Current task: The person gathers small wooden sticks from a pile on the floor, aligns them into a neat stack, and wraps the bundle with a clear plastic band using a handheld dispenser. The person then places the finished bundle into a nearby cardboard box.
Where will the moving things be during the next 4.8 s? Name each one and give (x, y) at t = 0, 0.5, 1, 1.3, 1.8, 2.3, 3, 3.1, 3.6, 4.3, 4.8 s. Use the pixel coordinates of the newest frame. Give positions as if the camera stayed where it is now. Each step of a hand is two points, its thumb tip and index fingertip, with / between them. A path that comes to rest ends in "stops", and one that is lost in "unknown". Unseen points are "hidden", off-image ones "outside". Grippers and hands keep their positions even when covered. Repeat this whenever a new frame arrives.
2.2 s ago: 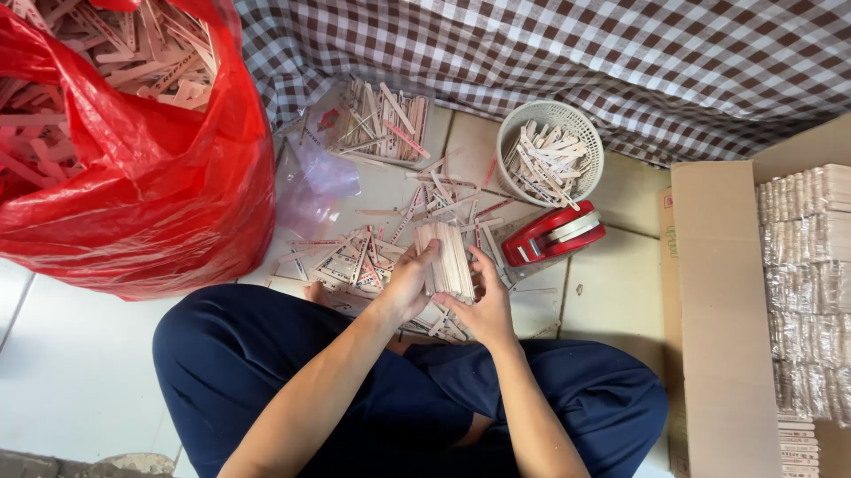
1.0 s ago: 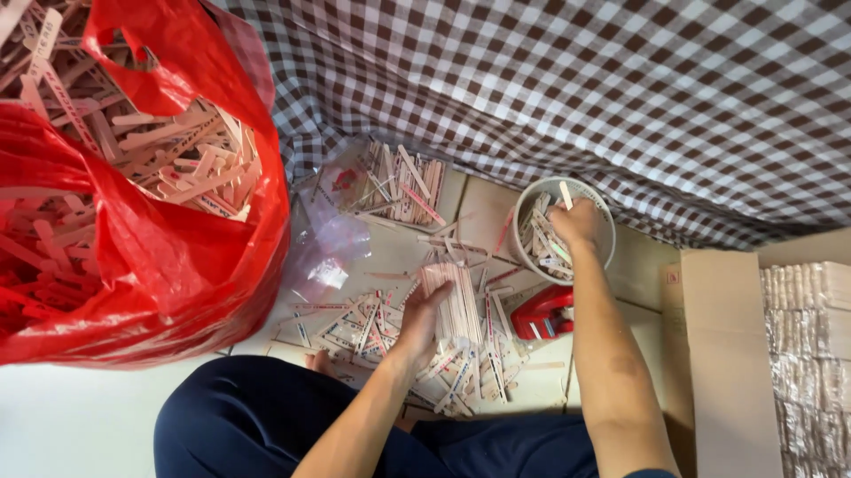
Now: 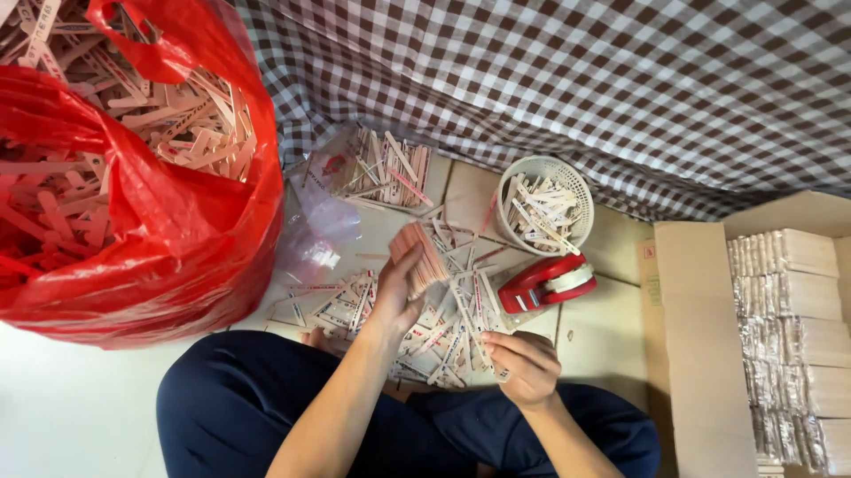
single wooden stick: (471, 325) (471, 328) (476, 317) (467, 320) (468, 308) (455, 310) (461, 320) (467, 316) (464, 316) (465, 315) (456, 319)
right hand: (489, 345)/(489, 349) (479, 346)/(484, 342) (483, 336)/(491, 337) (477, 344)/(486, 342) (473, 329)/(480, 327) (459, 319)/(461, 321) (468, 328)/(461, 318) (473, 326)/(467, 310) (471, 324)/(465, 309) (470, 325)/(460, 312) (452, 327)/(464, 307)

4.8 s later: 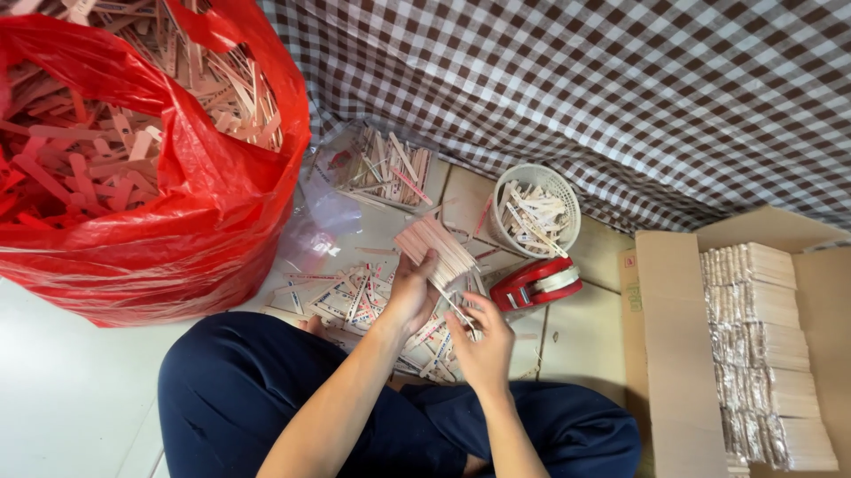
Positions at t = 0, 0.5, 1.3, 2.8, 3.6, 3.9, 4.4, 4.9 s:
bundle of wooden sticks in clear plastic sleeve: (435, 251) (453, 265) (398, 232) (452, 276) (448, 280) (439, 272) stops
small bunch of printed wooden sticks: hidden hidden hidden (480, 314) (494, 314) (491, 327) (474, 338) (468, 346)
left hand: (430, 251)/(421, 240) (452, 264)/(443, 249) (393, 238)/(386, 236) (472, 316)/(459, 277) (463, 301)/(451, 280) (455, 288)/(439, 270) (455, 285)/(439, 266) (455, 268)/(441, 262)
right hand: (449, 313)/(462, 294) (452, 310)/(464, 315) (457, 310)/(460, 296) (476, 310)/(469, 325) (489, 309)/(489, 309) (482, 302)/(483, 333) (473, 317)/(475, 300) (460, 341)/(451, 349)

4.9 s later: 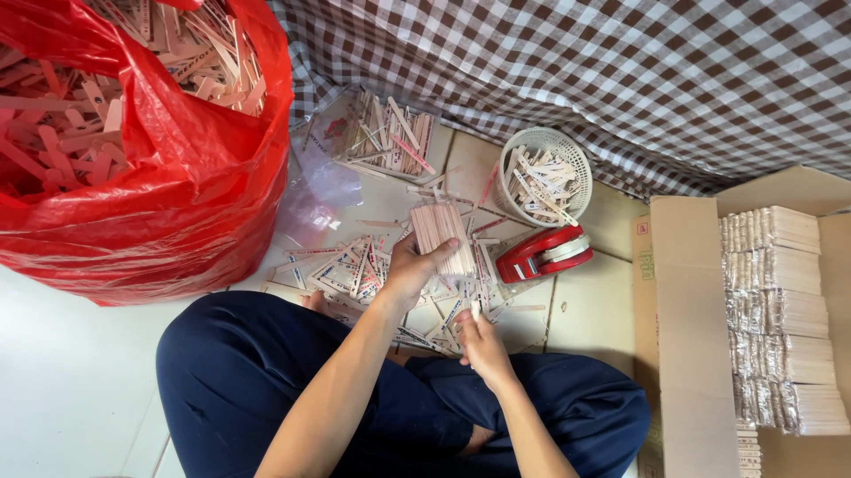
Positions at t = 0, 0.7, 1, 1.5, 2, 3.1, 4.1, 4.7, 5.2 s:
bundle of wooden sticks in clear plastic sleeve: (441, 240) (436, 237) (440, 236) (436, 235) (438, 236) (444, 237) (442, 235) (456, 250) (468, 259)
small bunch of printed wooden sticks: (475, 319) (468, 305) (464, 289) (462, 281) (462, 280) (465, 280) (466, 283) (462, 287) hidden
left hand: (459, 240)/(444, 233) (451, 229)/(440, 233) (453, 231)/(443, 236) (460, 234)/(447, 238) (455, 237)/(442, 241) (457, 248)/(442, 254) (450, 248)/(439, 248) (469, 263)/(459, 261) (480, 274)/(473, 268)
right hand: (466, 314)/(457, 321) (465, 306)/(461, 303) (464, 291)/(459, 283) (461, 285)/(462, 273) (462, 284)/(461, 270) (464, 290)/(463, 273) (466, 295)/(465, 292) (468, 295)/(468, 283) (468, 295)/(492, 307)

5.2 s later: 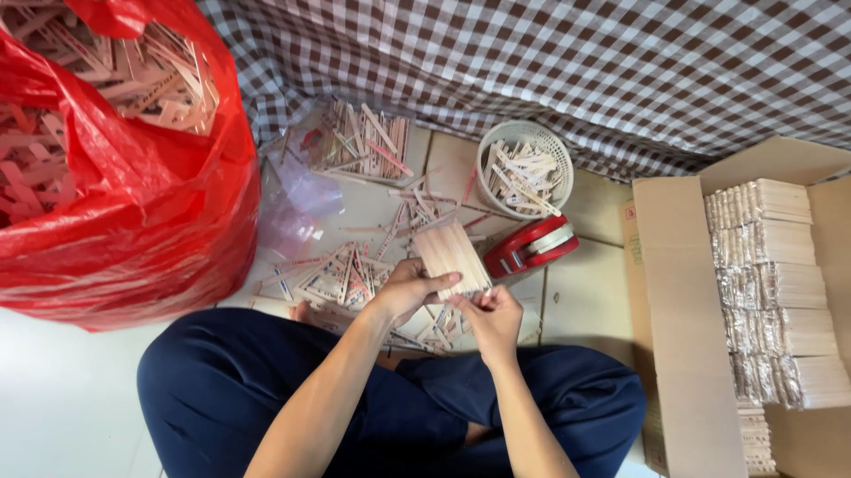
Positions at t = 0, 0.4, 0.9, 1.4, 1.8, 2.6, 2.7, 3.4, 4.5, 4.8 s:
bundle of wooden sticks in clear plastic sleeve: (451, 259) (436, 260) (437, 264) (438, 261) (445, 264) (379, 216) (377, 215) (380, 214) (410, 236) (400, 229)
small bunch of printed wooden sticks: hidden hidden hidden hidden hidden hidden hidden (444, 256) (455, 317) (457, 315)
left hand: (462, 274)/(456, 267) (460, 268)/(447, 252) (456, 279)/(441, 257) (460, 273)/(442, 257) (455, 253)/(450, 263) (369, 222)/(372, 231) (367, 220)/(369, 227) (373, 216)/(378, 221) (414, 231)/(419, 237) (401, 225)/(410, 232)
right hand: (453, 295)/(479, 305) (457, 306)/(464, 295) (459, 300)/(461, 294) (451, 301)/(462, 290) (446, 303)/(469, 279) (425, 332)/(442, 313) (444, 311)/(446, 292) (426, 278)/(455, 254) (437, 304)/(439, 319) (446, 302)/(443, 287)

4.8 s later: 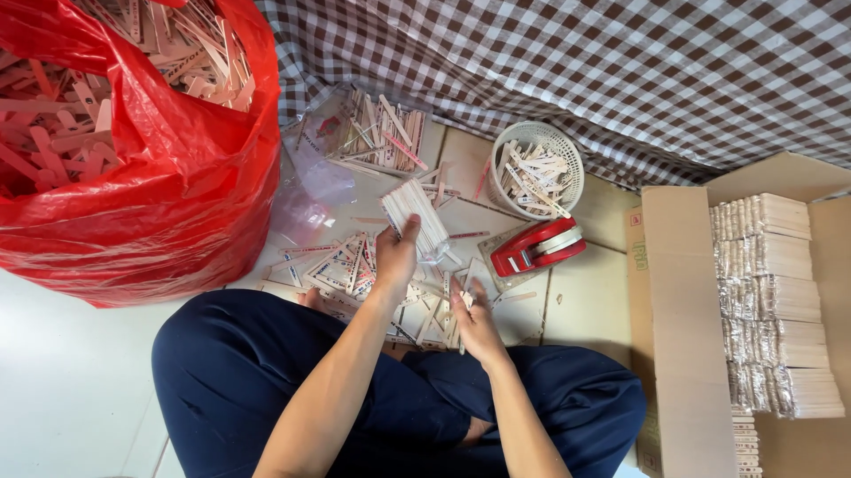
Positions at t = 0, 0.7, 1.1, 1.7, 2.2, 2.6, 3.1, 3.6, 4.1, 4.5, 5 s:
bundle of wooden sticks in clear plastic sleeve: (415, 219) (420, 220) (431, 223) (432, 226) (432, 226) (436, 226) (437, 229) (439, 228) (460, 268) (476, 258) (462, 263)
small bunch of printed wooden sticks: (464, 308) (472, 318) (475, 294) (462, 285) (461, 280) (464, 278) (465, 277) (487, 284) (494, 281) (497, 286) (487, 286)
left hand: (417, 215)/(424, 223) (422, 216)/(429, 226) (450, 227)/(440, 228) (452, 231)/(443, 234) (453, 239)/(442, 242) (461, 240)/(449, 242) (463, 240)/(450, 244) (458, 244)/(449, 242) (482, 278)/(472, 268) (473, 266)/(462, 267) (485, 264)/(466, 263)
right hand: (455, 295)/(452, 280) (472, 287)/(465, 287) (473, 298)/(472, 281) (457, 285)/(456, 268) (458, 284)/(458, 266) (464, 282)/(464, 266) (462, 287)/(463, 270) (473, 282)/(470, 280) (468, 292)/(474, 291) (456, 286)/(472, 276) (448, 293)/(461, 289)

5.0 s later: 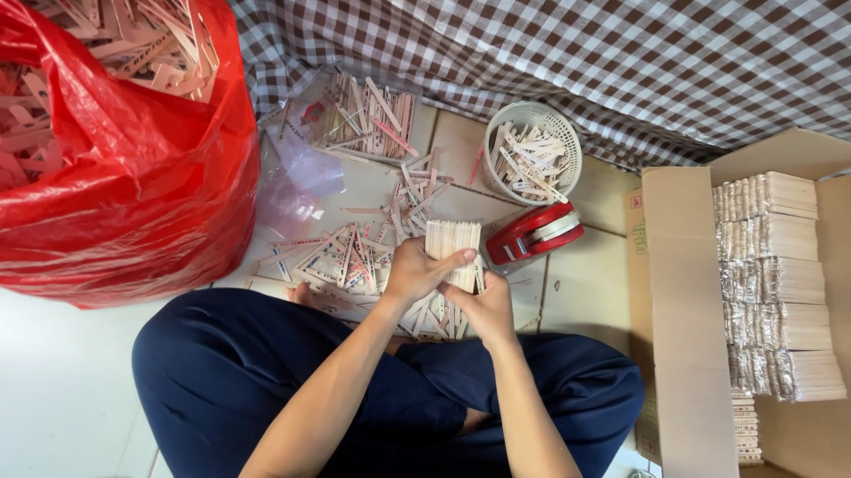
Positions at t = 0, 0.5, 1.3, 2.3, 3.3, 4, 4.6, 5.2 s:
bundle of wooden sticks in clear plastic sleeve: (453, 254) (451, 259) (396, 226) (380, 220) (397, 218) (433, 235) (438, 251) (396, 224)
small bunch of printed wooden sticks: (480, 278) (494, 273) (429, 277) (423, 272) (433, 271) (478, 272) (470, 269) (423, 282)
left hand: (477, 255)/(458, 254) (461, 270)/(450, 264) (424, 218)/(401, 225) (394, 207)/(380, 220) (422, 219)/(403, 221) (456, 230)/(445, 235) (461, 248)/(437, 247) (428, 216)/(408, 217)
right hand: (439, 286)/(453, 280) (460, 280)/(461, 280) (424, 291)/(428, 270) (416, 284)/(420, 263) (432, 283)/(432, 263) (455, 273)/(460, 266) (449, 272)/(457, 280) (422, 301)/(421, 275)

